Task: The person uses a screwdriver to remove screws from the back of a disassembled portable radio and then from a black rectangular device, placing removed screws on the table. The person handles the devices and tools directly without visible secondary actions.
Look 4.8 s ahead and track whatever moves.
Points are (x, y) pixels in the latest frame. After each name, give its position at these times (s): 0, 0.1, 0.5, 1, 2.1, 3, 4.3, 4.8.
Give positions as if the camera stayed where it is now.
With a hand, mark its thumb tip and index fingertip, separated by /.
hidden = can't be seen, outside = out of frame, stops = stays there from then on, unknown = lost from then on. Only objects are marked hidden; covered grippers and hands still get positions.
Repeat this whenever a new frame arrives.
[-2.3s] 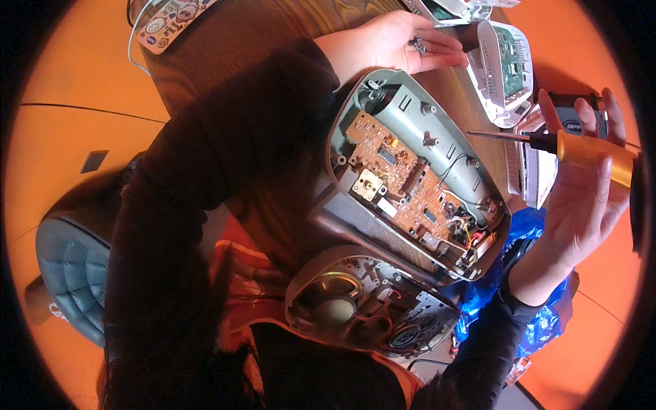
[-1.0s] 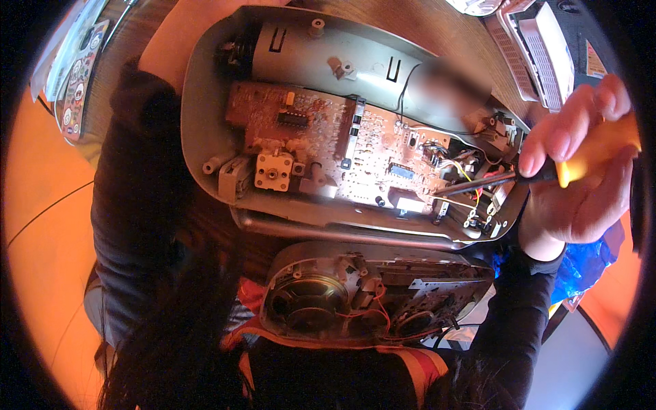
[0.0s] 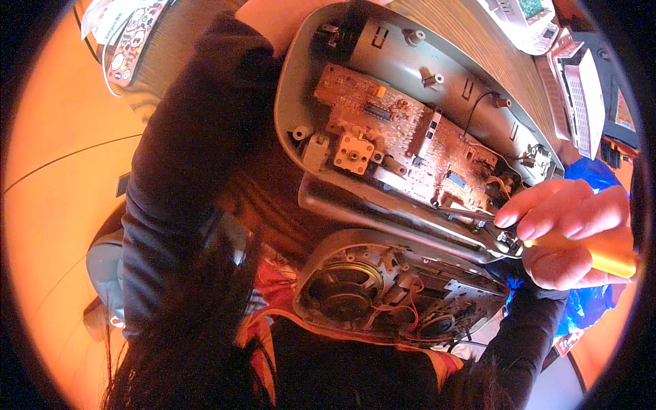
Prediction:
yellow-handled screwdriver: (538, 238) (538, 234) (540, 226) (524, 262) (521, 264) (538, 236) (540, 208) (542, 196)
right hand: (572, 291)/(574, 240) (568, 278)/(567, 227) (587, 274)/(592, 214) (532, 330)/(585, 328) unknown

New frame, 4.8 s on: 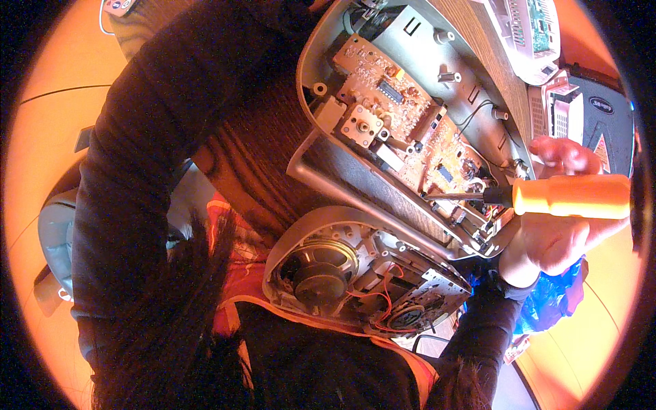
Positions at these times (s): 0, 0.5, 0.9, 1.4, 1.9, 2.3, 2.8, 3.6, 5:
yellow-handled screwdriver: (527, 197) (561, 191) (587, 229) (465, 206) (450, 212) (450, 211) (440, 204) (465, 201) (550, 267)
right hand: (575, 246)/(621, 166) (609, 227)/(620, 175) (604, 280)/(616, 231) (441, 212)/(444, 192) (438, 211)/(448, 203) (437, 218)/(442, 201) (435, 217)/(429, 200) (449, 195)/(446, 174) (551, 287)/(610, 291)

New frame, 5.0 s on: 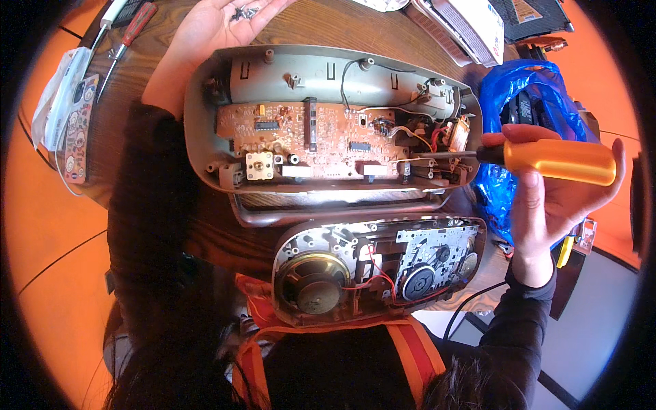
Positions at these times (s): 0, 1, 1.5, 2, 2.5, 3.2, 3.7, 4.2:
yellow-handled screwdriver: (517, 156) (478, 144) (473, 157) (477, 136) (478, 149) (478, 134) (481, 133) (489, 139)
right hand: (531, 174)/(608, 123) (537, 167)/(583, 115) (515, 194)/(525, 159) (522, 127)/(574, 90) (532, 169)/(593, 134) (545, 142)/(580, 88) (558, 144)/(581, 94) (561, 148)/(582, 100)

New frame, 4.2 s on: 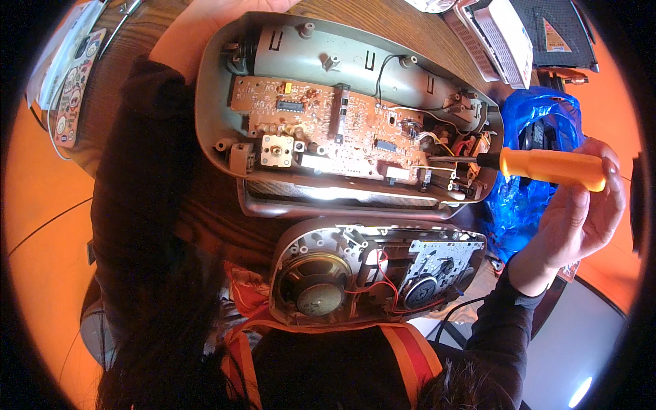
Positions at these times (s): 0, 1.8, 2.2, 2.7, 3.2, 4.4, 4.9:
yellow-handled screwdriver: (512, 162) (509, 173) (573, 197) hidden outside (468, 312) (470, 295)
right hand: (579, 186)/(605, 146) (561, 214)/(608, 179) unknown

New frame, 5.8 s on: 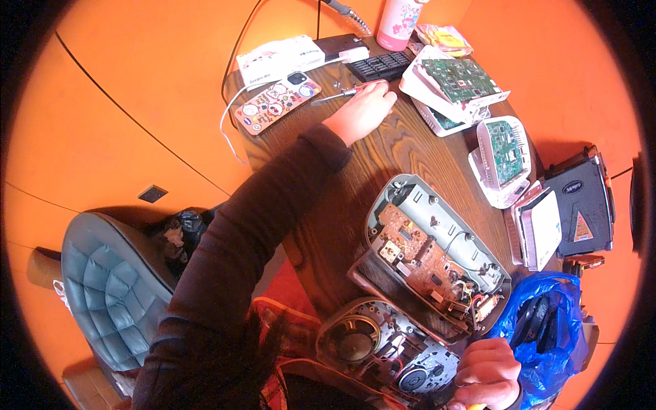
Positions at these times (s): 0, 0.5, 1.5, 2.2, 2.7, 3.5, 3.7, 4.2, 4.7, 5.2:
yellow-handled screwdriver: (476, 374) (500, 360) (543, 313) (554, 402) hidden hidden hidden (475, 394) (462, 385) (446, 398)
radio front half with speakers and cassette mechanism: (390, 351) (390, 351) (390, 351) (390, 351) (390, 351) (390, 351) (390, 351) (390, 351) (392, 340) (396, 335)
left hand: (390, 111)/(385, 105) (380, 96)/(389, 95) (372, 79)/(383, 72) (361, 66)/(369, 53) unknown
right hand: (446, 399)/(456, 390) (476, 375)/(527, 367) (555, 317)/(589, 305) unknown

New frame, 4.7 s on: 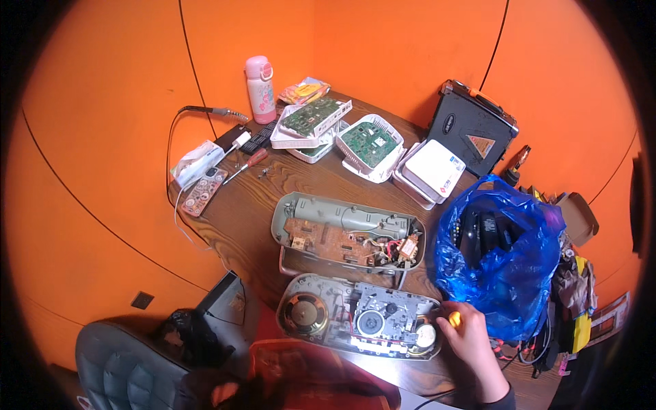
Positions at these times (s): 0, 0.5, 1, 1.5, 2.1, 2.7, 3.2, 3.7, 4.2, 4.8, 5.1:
yellow-handled screwdriver: (454, 322) (458, 344) (478, 308) (453, 243) (454, 272) (439, 299) (435, 304) (454, 163) (426, 116) (416, 127) (419, 129)
radio back half with brown circuit board and handle: (347, 234) (347, 234) (347, 234) (347, 234) (345, 255) (345, 258) (340, 261) (334, 114) (356, 92) (356, 110) (358, 112)
radio front half with speakers and cassette mechanism: (359, 317) (363, 314) (357, 286) (350, 220) (350, 225) (351, 232) (347, 236) (346, 87) (362, 74) (360, 95) (362, 97)
left hand: (233, 325)/(220, 295) (288, 313)/(287, 288) (260, 290)/(261, 255) (270, 216)/(272, 196) (263, 213)/(279, 204) (265, 215)/(289, 211) (260, 216)/(283, 209) (271, 58)/(295, 58) (313, 47)/(329, 59) (318, 75)/(324, 84) (320, 81)/(327, 89)
right hand: (439, 324)/(448, 309) (440, 328)/(441, 321) (460, 293)/(459, 287) (435, 221)/(431, 221) (442, 238)/(435, 245) (436, 250)/(426, 258) (437, 255)/(424, 262) (444, 111)/(424, 125) (418, 93)/(404, 104) (408, 108)/(403, 116) (411, 108)/(409, 117)

